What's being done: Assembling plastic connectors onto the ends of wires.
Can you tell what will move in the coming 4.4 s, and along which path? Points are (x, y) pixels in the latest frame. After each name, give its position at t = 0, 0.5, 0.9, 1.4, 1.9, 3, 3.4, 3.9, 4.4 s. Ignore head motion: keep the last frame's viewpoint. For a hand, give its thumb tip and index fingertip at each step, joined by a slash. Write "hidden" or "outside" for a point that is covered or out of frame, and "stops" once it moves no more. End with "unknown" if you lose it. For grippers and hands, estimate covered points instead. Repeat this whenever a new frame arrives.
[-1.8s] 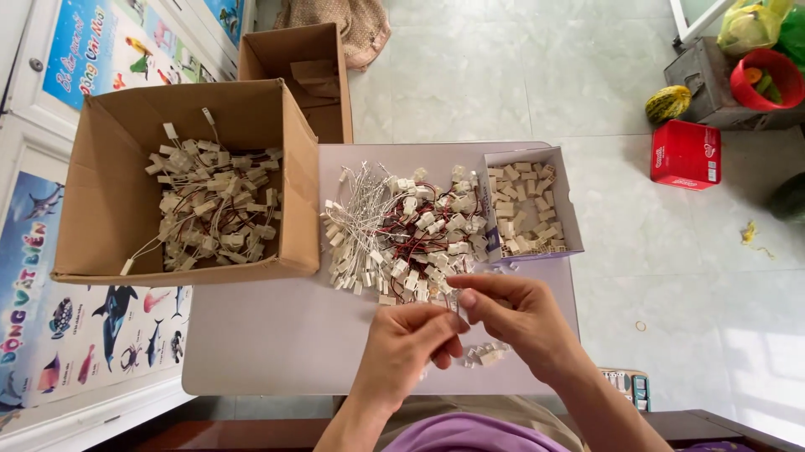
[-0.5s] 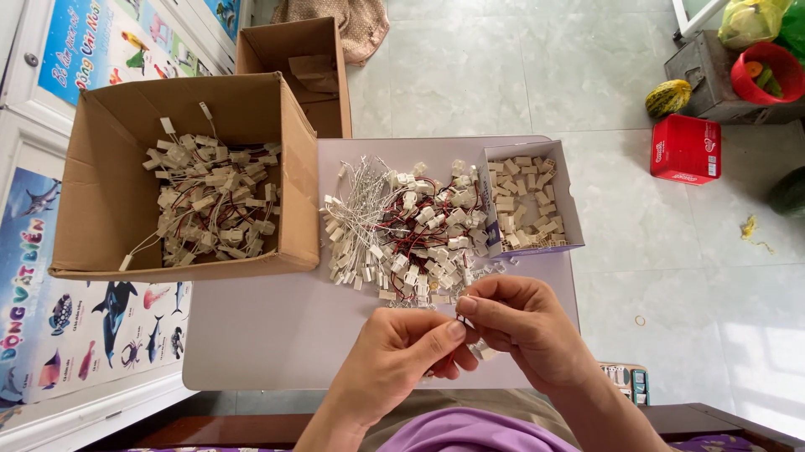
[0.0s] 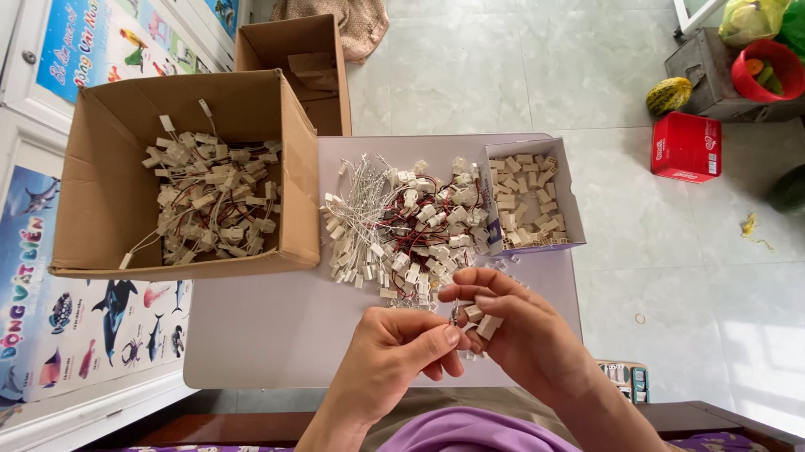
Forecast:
red and black wire with white plug: (454, 316) (453, 320) (451, 325) (462, 347) (458, 343) (444, 337) (447, 333) (459, 327) (442, 347)
cream plastic connector housing: (475, 314) (475, 314) (474, 315) (477, 330) (472, 337) (452, 336) (453, 332) (487, 305) (458, 320)
left hand: (450, 330)/(463, 345) (452, 332)/(467, 344) (441, 334)/(452, 354) (453, 360)/(456, 381) (448, 348)/(457, 365) (442, 342)/(443, 363) (445, 338)/(448, 359) (431, 324)/(423, 320) (445, 297)/(444, 297)
right hand: (479, 289)/(461, 279) (472, 312)/(461, 317) (481, 311)/(460, 307) (491, 309)/(482, 309) (491, 318)/(469, 323) (460, 315)/(445, 331) (462, 317)/(446, 326) (493, 285)/(483, 301) (460, 299)/(448, 311)

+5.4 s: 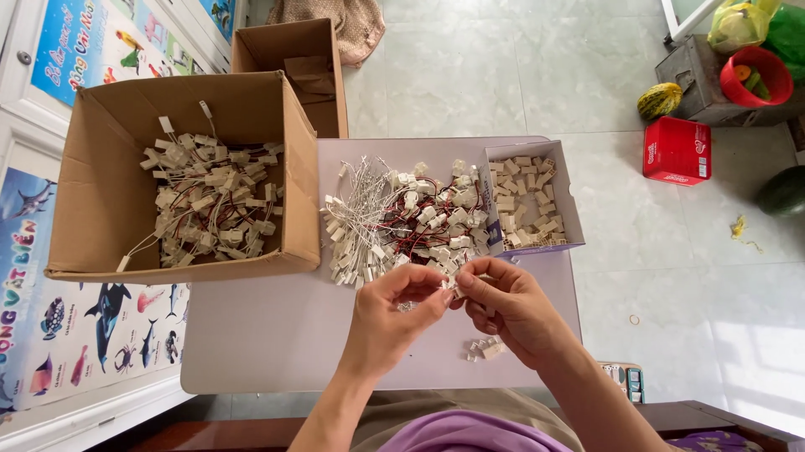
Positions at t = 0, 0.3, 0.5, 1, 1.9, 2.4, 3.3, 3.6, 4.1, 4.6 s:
red and black wire with white plug: (428, 299) (427, 306) (426, 307) (443, 309) (413, 345) (480, 374) (475, 329) (476, 334) (476, 336) (469, 340)
cream plastic connector housing: (454, 288) (455, 290) (455, 292) (453, 306) (405, 312) (453, 330) (471, 298) (477, 301) (473, 307) (467, 312)
white wire with small plug: hidden hidden hidden hidden (382, 272) (398, 285) (409, 346) (429, 299) (409, 366) (398, 394)
left hand: (448, 297)/(447, 291) (450, 306)/(445, 287) (451, 306)/(443, 283) (451, 316)/(445, 303) (384, 277)/(383, 286) (351, 259)/(379, 268) (424, 291)/(427, 298) (441, 300)/(433, 298) (424, 301)/(436, 308) (434, 300)/(427, 321)
right hand: (468, 275)/(463, 279) (476, 272)/(475, 279) (474, 274)/(475, 283) (464, 290)/(469, 300) (391, 288)/(388, 305) (425, 305)/(422, 331) (459, 266)/(441, 266) (463, 266)/(443, 271) (460, 277)/(441, 283) (454, 280)/(435, 288)

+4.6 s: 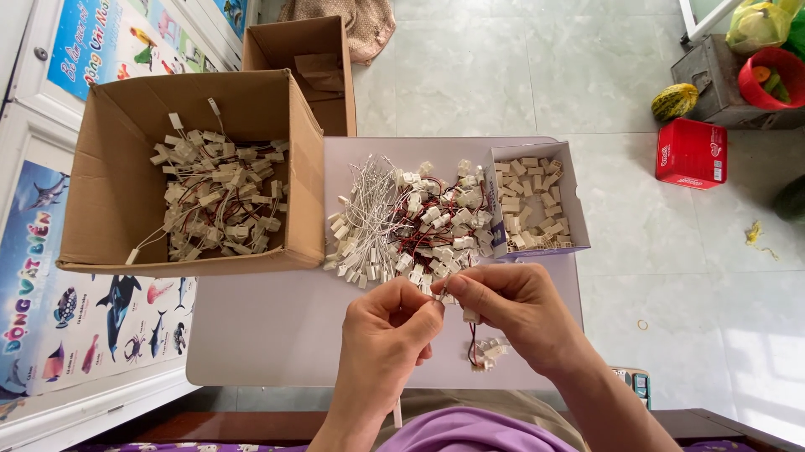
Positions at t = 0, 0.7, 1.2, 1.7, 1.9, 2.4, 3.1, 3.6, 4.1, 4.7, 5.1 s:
red and black wire with white plug: (473, 343) (450, 317) (449, 319) (447, 323) (446, 325) (444, 328) hidden hidden (492, 327) (484, 326) (483, 328)
cream plastic connector housing: (472, 315) (466, 297) (461, 301) (453, 308) (450, 310) (455, 312) (451, 306) (483, 304) (508, 302) (494, 304) (491, 307)
white wire with small plug: (400, 395) (400, 433) (396, 433) (446, 316) (393, 439) (443, 322) (423, 334) (444, 335) (460, 337) stops
left hand: (438, 302)/(431, 323) (445, 327)/(430, 345) (448, 332)/(433, 348) (450, 328)/(439, 332) (445, 324)/(441, 328) (431, 317)/(439, 329) (446, 322)/(439, 324) (449, 310)/(447, 319) (434, 319)/(424, 312) (429, 317)/(425, 307) (430, 311)/(424, 308)
right hand: (458, 282)/(439, 290) (473, 268)/(455, 281) (463, 281)/(447, 280) (458, 290)/(444, 287) (451, 295)/(441, 293) (455, 293)/(442, 300) (455, 286)/(444, 291) (455, 286)/(444, 290) (505, 279)/(498, 297) (488, 282)/(481, 299) (484, 286)/(479, 301)

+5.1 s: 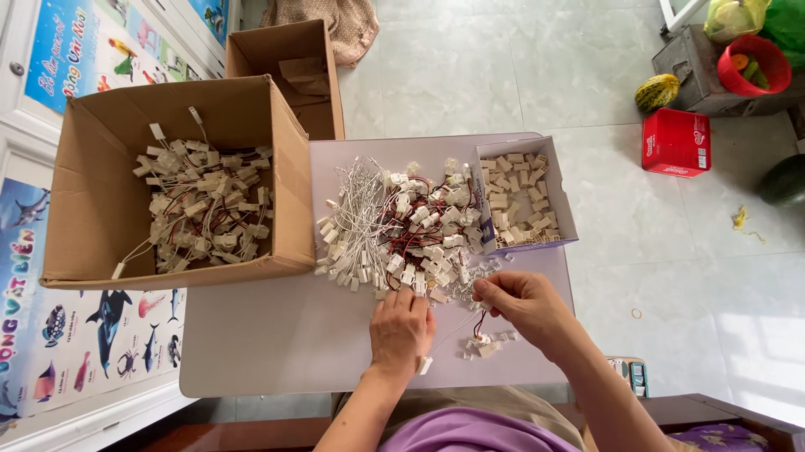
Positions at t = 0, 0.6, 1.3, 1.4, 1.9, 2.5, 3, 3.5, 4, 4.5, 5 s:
red and black wire with white plug: (479, 326) (458, 333) hidden hidden hidden hidden hidden hidden hidden hidden hidden
cream plastic connector housing: (485, 305) (458, 310) (457, 302) (451, 301) hidden hidden hidden hidden hidden hidden hidden
white wire with small plug: (450, 335) (446, 334) (436, 354) (434, 357) hidden hidden hidden hidden hidden hidden hidden
red and black wire with white plug: hidden hidden hidden hidden hidden (439, 266) (449, 288) (426, 348) (442, 325) (441, 306) (422, 370)
left hand: (425, 312)/(420, 309) (448, 308)/(448, 291) (455, 310)/(449, 295) (444, 313)/(442, 296) (336, 228)/(328, 215) (436, 268)/(437, 279) (441, 291)/(443, 305) (445, 301)/(457, 313) (449, 303)/(458, 305) (443, 305)/(449, 311) (451, 328)/(447, 339)
right hand: (478, 285)/(474, 300) (458, 296)/(449, 303) (465, 282)/(464, 298) (458, 286)/(454, 302) (453, 257)/(452, 247) (464, 286)/(467, 233) (461, 291)/(458, 298) (473, 294)/(452, 286) (468, 280)/(462, 291) (477, 275)/(451, 251) (489, 294)/(472, 264)

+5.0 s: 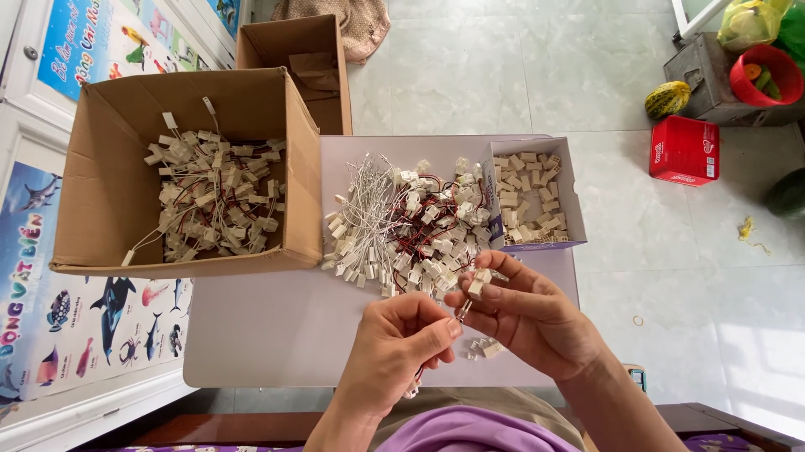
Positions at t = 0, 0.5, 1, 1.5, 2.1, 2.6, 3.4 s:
red and black wire with white plug: (425, 364) (428, 359) (450, 307) (442, 306) (492, 305) (462, 312) (449, 304)
cream plastic connector housing: (477, 288) (478, 282) (459, 300) (449, 305) (521, 284) (462, 293) (466, 295)
left hand: (455, 323)/(451, 334) (453, 316)/(451, 328) (449, 306)/(451, 314) (439, 310)/(442, 321) (440, 310)/(435, 304) (456, 295)/(456, 288) (464, 310)/(458, 293)
right hand: (494, 291)/(478, 260) (490, 284)/(474, 265) (472, 284)/(454, 289) (460, 295)/(443, 298) (526, 268)/(517, 278) (470, 293)/(458, 302) (484, 280)/(480, 281)

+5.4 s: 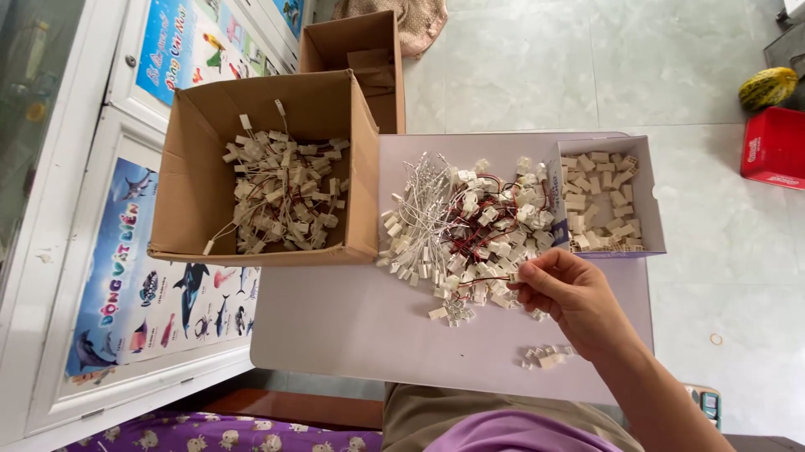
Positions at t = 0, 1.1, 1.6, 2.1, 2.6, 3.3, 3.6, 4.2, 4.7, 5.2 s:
red and black wire with white plug: (488, 281) (479, 279) (503, 313) (493, 341) (471, 345) (516, 419) (535, 356) (511, 326) (507, 328) hidden
cream plastic connector housing: (519, 282) (512, 279) (526, 289) (501, 306) (478, 304) (511, 392) (542, 322) (528, 308) (520, 314) (505, 329)
white wire with small plug: hidden hidden hidden hidden (467, 244) (460, 328) (465, 359) (510, 335) (507, 335) (439, 404)
right hand: (529, 268)/(526, 272) (524, 267)/(521, 273) (534, 263)/(524, 285) (492, 272)/(488, 301) (468, 274)/(457, 290) (477, 352)/(462, 359) (523, 285)/(504, 289) (532, 272)/(513, 296) (512, 293)/(502, 290) (502, 294)/(487, 278)

